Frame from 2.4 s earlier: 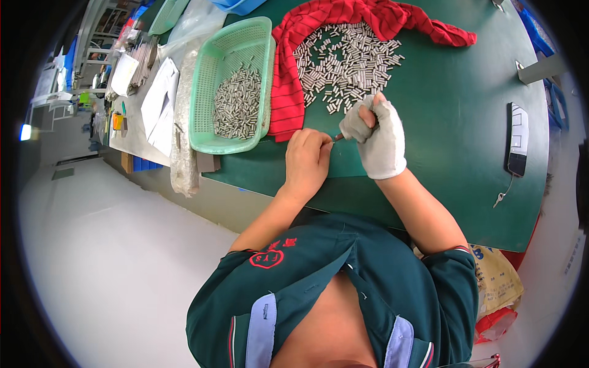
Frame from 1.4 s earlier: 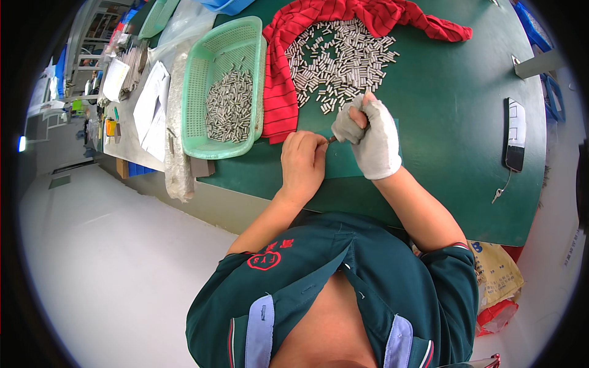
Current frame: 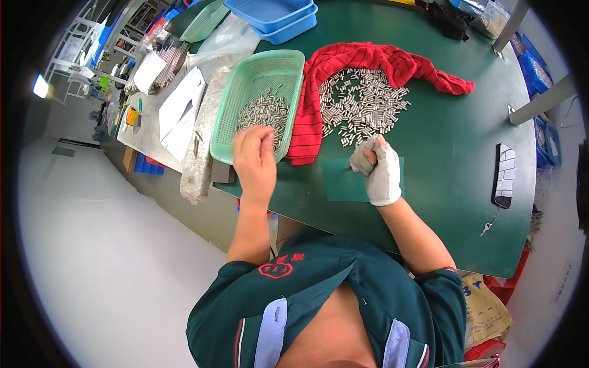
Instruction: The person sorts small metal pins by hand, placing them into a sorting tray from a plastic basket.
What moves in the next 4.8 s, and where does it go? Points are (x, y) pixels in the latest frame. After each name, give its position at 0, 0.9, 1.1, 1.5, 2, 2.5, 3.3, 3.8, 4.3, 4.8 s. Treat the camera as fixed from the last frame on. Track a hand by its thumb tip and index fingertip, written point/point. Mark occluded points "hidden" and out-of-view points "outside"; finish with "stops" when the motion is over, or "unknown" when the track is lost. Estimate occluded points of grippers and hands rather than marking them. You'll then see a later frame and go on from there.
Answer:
small metal pin: hidden hidden hidden (341, 142) (337, 154) (341, 169) (342, 172) stops
left hand: (272, 135)/(270, 131) (339, 141)/(339, 138) (337, 148)/(336, 146) (338, 144)/(337, 142) (334, 153)/(333, 151) (335, 170)/(336, 165) (336, 176)/(338, 172) (335, 175)/(337, 171) unknown

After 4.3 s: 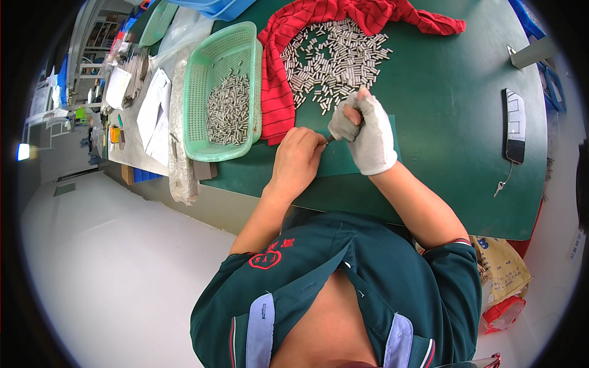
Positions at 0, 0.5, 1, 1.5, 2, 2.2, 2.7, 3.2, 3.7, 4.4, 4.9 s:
small dark deburring tool: (330, 139) (327, 140) (331, 135) (343, 132) (342, 132) (340, 132) (335, 134) (332, 137) stops
small metal pin: hidden hidden hidden hidden (325, 116) (321, 118) (327, 138) stops
right hand: (359, 90)/(358, 119) (352, 98)/(349, 126) (367, 87)/(367, 118) (368, 82)/(366, 111) (367, 81)/(363, 113) (366, 84)/(361, 117) (375, 87)/(367, 120) (369, 83)/(363, 118) (368, 84)/(362, 119) (359, 99)/(352, 129) (363, 93)/(356, 122)

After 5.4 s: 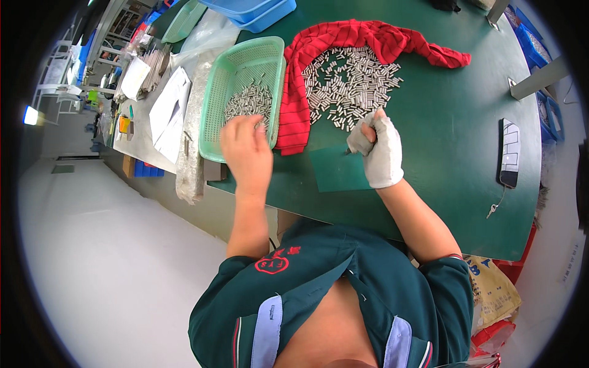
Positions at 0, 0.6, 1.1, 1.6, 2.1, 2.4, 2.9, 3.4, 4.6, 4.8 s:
small dark deburring tool: (350, 152) (351, 149) (349, 151) (346, 154) (341, 155) (339, 156) (338, 157) (335, 157) (343, 157) (344, 156)
small metal pin: hidden (339, 127) (332, 139) (336, 161) (331, 163) (332, 162) (331, 163) (331, 162) hidden hidden
left hand: (268, 127)/(267, 121) (333, 129)/(334, 122) (328, 136)/(330, 133) (328, 162)/(332, 157) (325, 165)/(324, 160) (323, 165)/(324, 161) (323, 165)/(324, 161) (324, 166)/(325, 162) (280, 129)/(277, 124) (317, 131)/(312, 126)
right hand: (379, 109)/(372, 137) (378, 107)/(374, 134) (376, 112)/(370, 139) (375, 111)/(370, 139) (375, 111)/(370, 138) (376, 109)/(370, 141) (372, 112)/(367, 139) (366, 118)/(359, 145) stops

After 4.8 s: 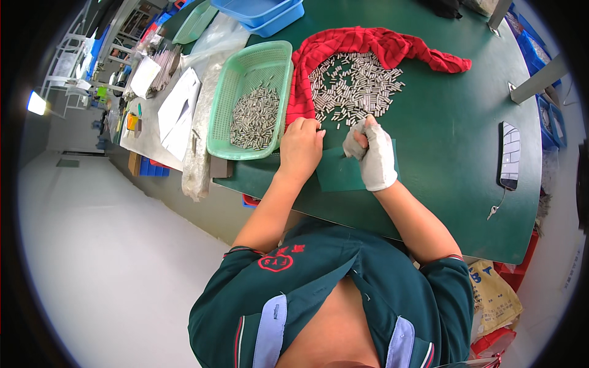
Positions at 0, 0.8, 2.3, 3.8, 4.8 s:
small metal pin: hidden (328, 140) hidden (306, 144) hidden
left hand: (322, 133)/(317, 128) (325, 141)/(323, 140) unknown
right hand: (369, 116)/(364, 143) (368, 120)/(364, 146) (376, 113)/(366, 143) (363, 131)/(362, 153) (382, 113)/(374, 139)

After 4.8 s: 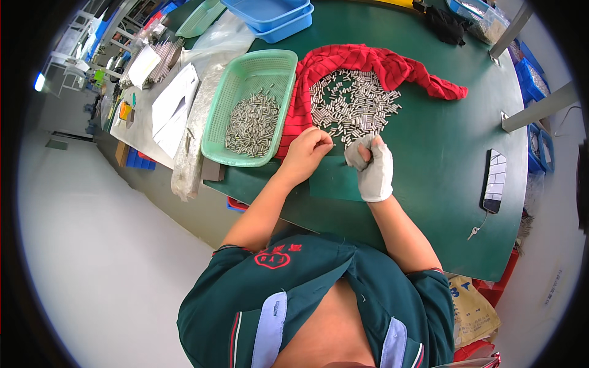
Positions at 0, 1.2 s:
left hand: (329, 148)/(326, 146) (321, 169)/(320, 166)

